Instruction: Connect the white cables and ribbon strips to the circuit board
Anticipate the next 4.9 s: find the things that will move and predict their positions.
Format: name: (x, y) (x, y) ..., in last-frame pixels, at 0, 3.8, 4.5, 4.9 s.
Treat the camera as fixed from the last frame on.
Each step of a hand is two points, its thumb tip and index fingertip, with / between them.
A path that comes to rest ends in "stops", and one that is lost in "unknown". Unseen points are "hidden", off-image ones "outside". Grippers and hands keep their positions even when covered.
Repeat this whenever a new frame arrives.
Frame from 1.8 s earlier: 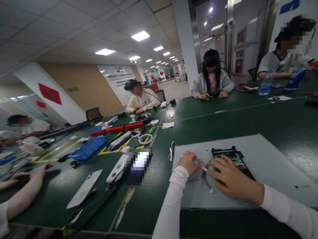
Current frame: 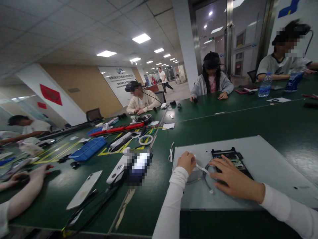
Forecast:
right hand: (218, 184)/(213, 180) (221, 175)/(216, 175) stops

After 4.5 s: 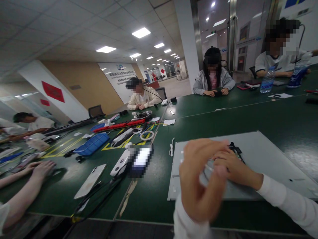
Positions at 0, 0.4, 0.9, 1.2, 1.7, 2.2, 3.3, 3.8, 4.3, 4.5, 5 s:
white ribbon strip: (172, 145) (172, 145) (172, 145) (168, 148) (164, 137) (212, 147) stops
left hand: (200, 149)/(202, 140) (166, 148)/(167, 149) (168, 153)/(167, 153) (162, 147)/(162, 148) (159, 143)/(159, 143) (205, 147)/(204, 148) (203, 154)/(206, 152) (204, 154)/(207, 152) (204, 154)/(208, 153) (205, 155)/(208, 153) (209, 155)/(210, 151)
right hand: (218, 167)/(214, 167) (218, 167)/(212, 166) (217, 167)/(213, 167) (218, 167)/(212, 167) (219, 163)/(213, 162) (222, 151)/(219, 139) (217, 138)/(216, 139) (220, 139)/(218, 138) (219, 140)/(219, 141) (219, 141)/(217, 141) (218, 142)/(214, 143)

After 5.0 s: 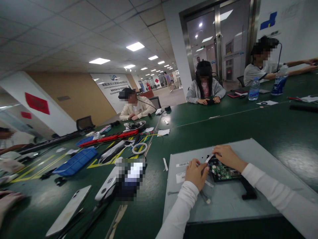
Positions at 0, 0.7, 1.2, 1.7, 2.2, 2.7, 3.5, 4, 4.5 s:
white ribbon strip: (165, 164) (165, 164) (165, 164) (165, 164) (164, 161) (166, 160) (208, 164) (232, 175) (244, 185)
left hand: (208, 169)/(208, 164) (207, 168)/(207, 166) (204, 167)/(203, 171) (183, 160)/(184, 160) (170, 164)/(165, 162) (167, 164)/(165, 161) (206, 167)/(205, 165) (226, 178)/(228, 175) (236, 192)/(241, 185)
right hand: (216, 154)/(212, 154) (217, 154)/(213, 155) (219, 153)/(216, 154) (220, 153)/(215, 150) (220, 153)/(214, 146) (220, 153)/(215, 146) (213, 168)/(208, 162) (241, 175)/(240, 176) (252, 179)/(254, 184)

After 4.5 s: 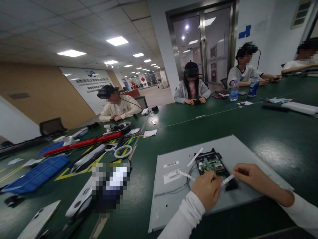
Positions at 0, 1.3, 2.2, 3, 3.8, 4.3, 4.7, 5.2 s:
left hand: (221, 188)/(225, 180) (226, 194)/(226, 185) (225, 193)/(225, 187) (225, 197)/(226, 187) (174, 158)/(176, 158) (163, 157)/(165, 158) (164, 157)/(165, 157) (183, 173)/(179, 158)
right hand: (233, 174)/(235, 179) (240, 174)/(236, 171) (243, 150)/(240, 149) (239, 175)/(242, 173) (233, 162)/(233, 163) (234, 180)/(226, 184) (237, 177)/(225, 180) (235, 179)/(224, 180)

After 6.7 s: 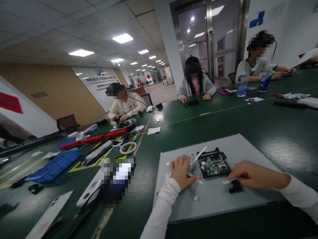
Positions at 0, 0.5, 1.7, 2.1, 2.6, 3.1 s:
gray metal display panel: (214, 179) (214, 179) (214, 179) (212, 184) (230, 187) (240, 193)
circuit board in black bracket with cables: (214, 164) (214, 164) (214, 164) (212, 166) (232, 169) (241, 173)
white ribbon strip: (197, 180) (197, 180) (197, 180) (188, 184) (205, 187) (210, 189)
white ribbon strip: (198, 155) (198, 155) (198, 155) (197, 157) (213, 158) (220, 160)
white ribbon strip: (228, 181) (228, 182) (231, 179) (229, 181) (254, 188) (261, 196)
left hand: (199, 180)/(192, 158) (191, 172)/(185, 156) (183, 165)/(182, 155) stops
right hand: (238, 181)/(227, 182) (238, 182)/(227, 183) (242, 192)/(224, 164) (243, 207)/(222, 169) (272, 218)/(246, 173) outside/(259, 186)

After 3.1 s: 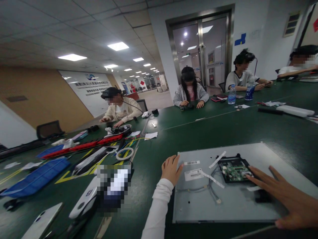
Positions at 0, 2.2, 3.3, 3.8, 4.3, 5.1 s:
gray metal display panel: (237, 185) (270, 133) (264, 129) stops
circuit board in black bracket with cables: (236, 170) (272, 129) hidden hidden (236, 119) (205, 155)
white ribbon strip: (212, 179) (245, 121) (241, 120) (226, 121) (215, 122) (185, 165)
white ribbon strip: (218, 159) (252, 122) (250, 121) (250, 121) hidden hidden
white ribbon strip: (254, 189) hidden hidden hidden (269, 136) (269, 136)
right hand: (280, 223)/(252, 180) (270, 136)/(281, 129) unknown

